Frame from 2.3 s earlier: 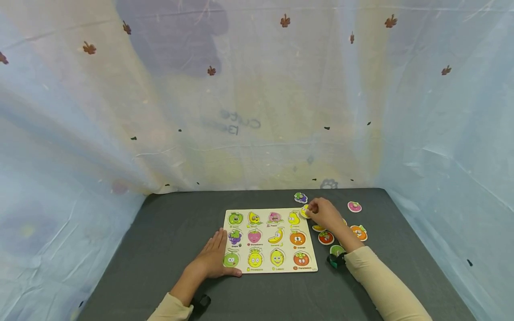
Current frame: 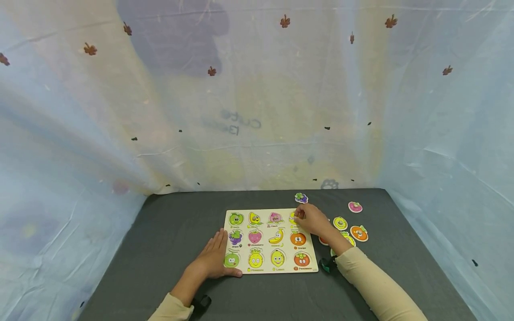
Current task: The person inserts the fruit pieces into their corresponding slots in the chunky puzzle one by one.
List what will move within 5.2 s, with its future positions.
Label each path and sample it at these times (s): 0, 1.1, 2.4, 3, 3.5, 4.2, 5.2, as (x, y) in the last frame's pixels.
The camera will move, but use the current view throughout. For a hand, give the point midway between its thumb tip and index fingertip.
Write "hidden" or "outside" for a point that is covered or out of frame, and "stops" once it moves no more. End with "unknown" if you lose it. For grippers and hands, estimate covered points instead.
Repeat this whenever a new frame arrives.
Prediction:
purple grapes puzzle piece: (301, 198) (301, 198) (301, 198) (302, 198) (302, 198) (297, 198) (275, 209)
right hand: (292, 220) (301, 216) (300, 197) (298, 198) (300, 198) (295, 198) (273, 210)

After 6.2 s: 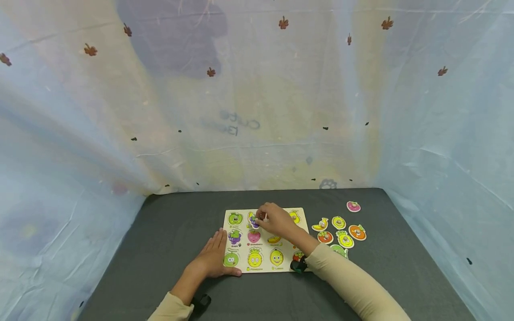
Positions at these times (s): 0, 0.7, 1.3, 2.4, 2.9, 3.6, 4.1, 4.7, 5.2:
purple grapes puzzle piece: (255, 222) (243, 232) (236, 237) stops
right hand: (252, 223) (240, 231) (234, 236) (230, 236) (230, 237) (236, 238) (243, 236) (256, 228) (273, 224)

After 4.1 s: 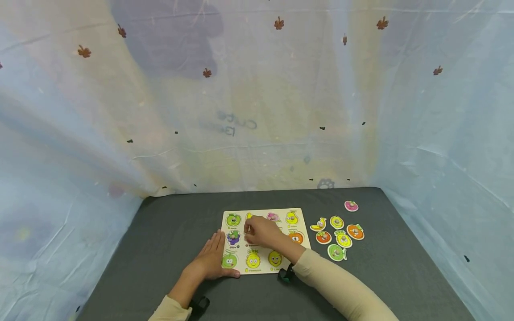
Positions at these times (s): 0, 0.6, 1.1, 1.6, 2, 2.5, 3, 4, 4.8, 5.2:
right hand: (242, 237) (254, 229) (271, 224) (289, 221) (301, 217) (316, 212) (333, 206) (348, 203) stops

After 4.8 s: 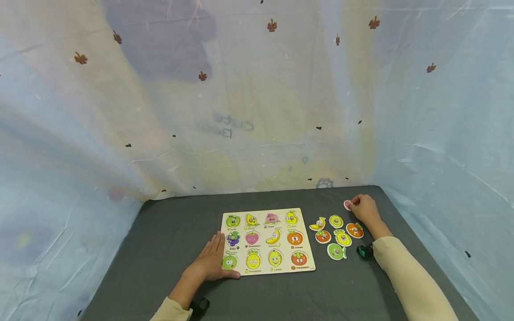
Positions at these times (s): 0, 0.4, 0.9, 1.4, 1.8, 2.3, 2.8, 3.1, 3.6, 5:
pink strawberry puzzle piece: (349, 205) (346, 204) (335, 203) (322, 204) (311, 206) (300, 210) (290, 215) (284, 218) (274, 223) (251, 238)
right hand: (349, 206) (346, 205) (335, 203) (322, 204) (311, 206) (300, 211) (287, 217) (281, 220) (272, 225) (249, 237)

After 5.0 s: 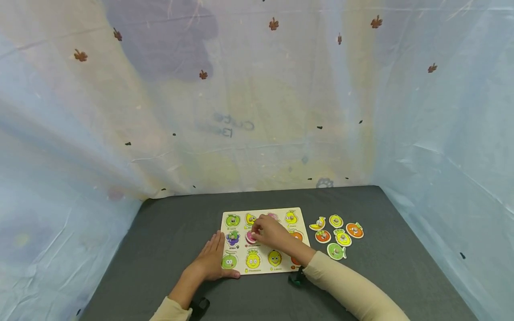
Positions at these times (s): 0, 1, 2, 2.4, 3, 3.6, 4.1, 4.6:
right hand: (249, 237) (248, 238) (254, 239) (261, 236) (274, 231) (287, 227) (301, 225) (312, 221)

